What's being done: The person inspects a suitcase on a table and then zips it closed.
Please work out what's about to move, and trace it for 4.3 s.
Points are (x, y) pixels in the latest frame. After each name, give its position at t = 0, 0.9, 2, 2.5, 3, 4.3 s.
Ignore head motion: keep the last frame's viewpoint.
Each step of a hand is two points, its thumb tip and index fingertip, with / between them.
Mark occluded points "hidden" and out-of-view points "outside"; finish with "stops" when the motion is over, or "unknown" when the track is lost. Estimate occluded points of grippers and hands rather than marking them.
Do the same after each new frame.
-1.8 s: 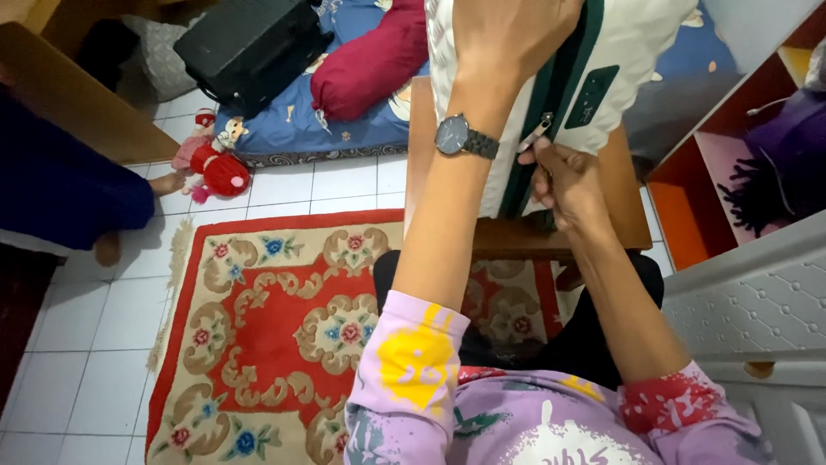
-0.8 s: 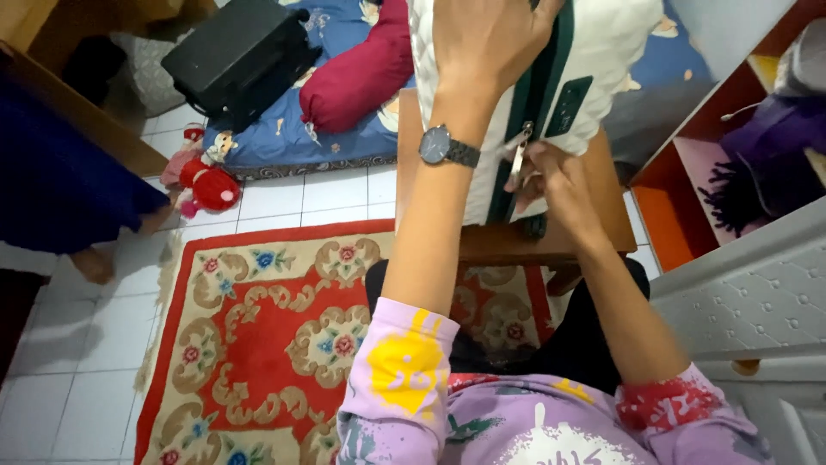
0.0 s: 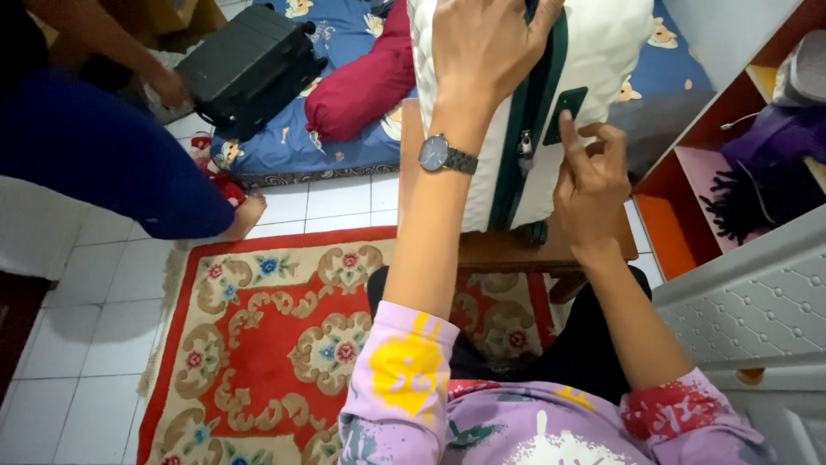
white hard-shell suitcase with green zipper trim: (532, 97) (522, 97) (532, 81) (517, 100) (512, 103) (509, 103)
left hand: outside outside outside (550, 1)/(507, 15) outside/(518, 14) outside
right hand: (577, 155)/(561, 113) (562, 71)/(585, 11) (554, 62)/(577, 5) (553, 81)/(574, 23) (508, 169)/(528, 163) (496, 161)/(505, 164)

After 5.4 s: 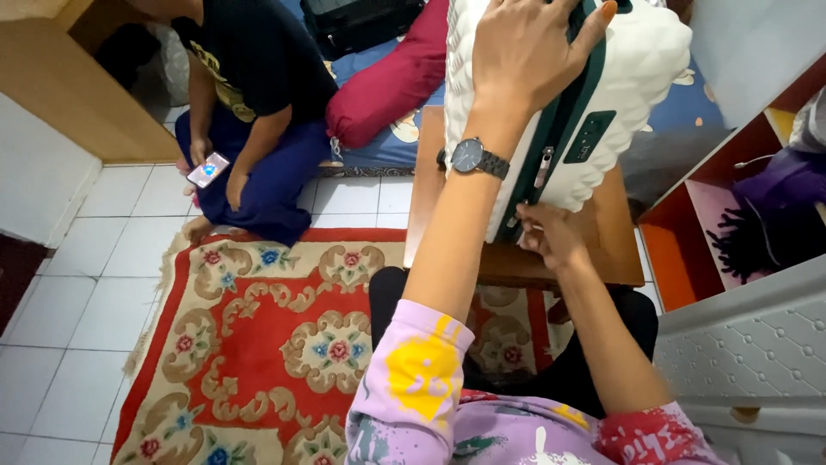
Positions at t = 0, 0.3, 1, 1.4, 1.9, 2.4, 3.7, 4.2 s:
left hand: (611, 7)/(577, 1) (613, 4)/outside (608, 5)/outside (608, 6)/(578, 9) (611, 11)/(580, 16) (611, 23)/(565, 48) (600, 25)/(561, 58) (595, 25)/(559, 60)
right hand: (522, 204)/(528, 214) (534, 199)/(537, 202) (532, 169)/(538, 186) (525, 189)/(534, 204) (521, 206)/(529, 220) (523, 225)/(519, 230) (527, 216)/(527, 219) (524, 214)/(528, 226)

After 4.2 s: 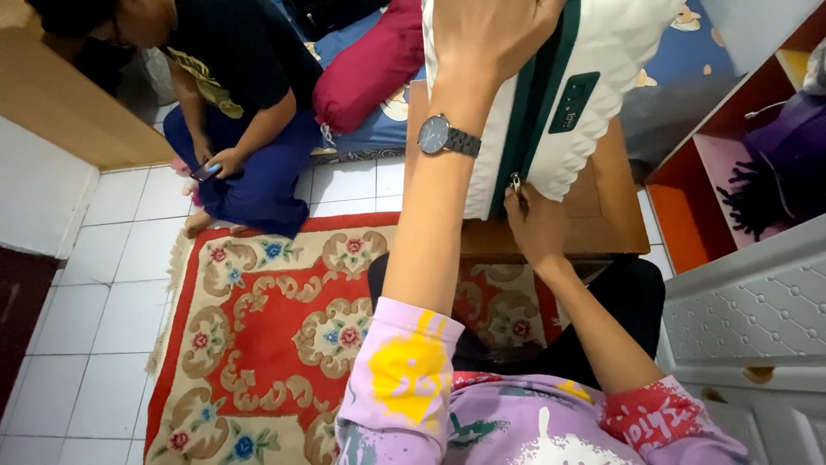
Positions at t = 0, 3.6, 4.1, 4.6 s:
right hand: (508, 191)/(514, 203) (492, 216)/(499, 231) stops

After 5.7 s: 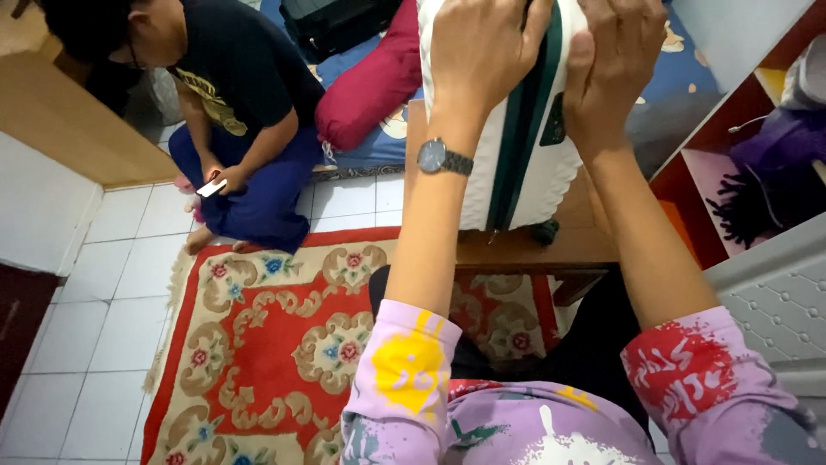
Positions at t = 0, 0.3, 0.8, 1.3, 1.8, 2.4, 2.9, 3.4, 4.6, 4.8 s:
left hand: outside (529, 28)/outside stops
right hand: (585, 37)/outside (576, 36)/outside (576, 34)/outside (575, 34)/outside (573, 34)/outside (567, 24)/outside (572, 29)/outside (572, 35)/outside stops

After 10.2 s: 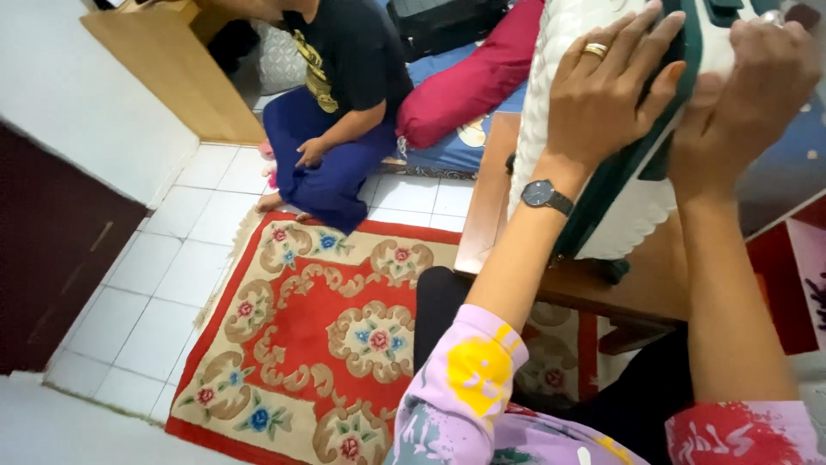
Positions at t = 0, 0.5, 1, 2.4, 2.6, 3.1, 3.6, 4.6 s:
white hard-shell suitcase with green zipper trim: (641, 129) (652, 129) (653, 131) (647, 141) (645, 140) (644, 136) (634, 144) (632, 142)
left hand: (678, 62)/(675, 12) (671, 94)/(689, 15) (664, 108)/(693, 21) (662, 108)/(666, 57) (663, 106)/(663, 60) (659, 101)/(659, 44) (659, 103)/(651, 52) (659, 93)/(661, 33)
right hand: (709, 80)/(728, 36) (670, 118)/(742, 41) (659, 118)/(741, 35) (568, 255)/(609, 221) (577, 277)/(591, 261) (554, 263)/(553, 262) (548, 264)/(543, 270) (554, 258)/(541, 270)

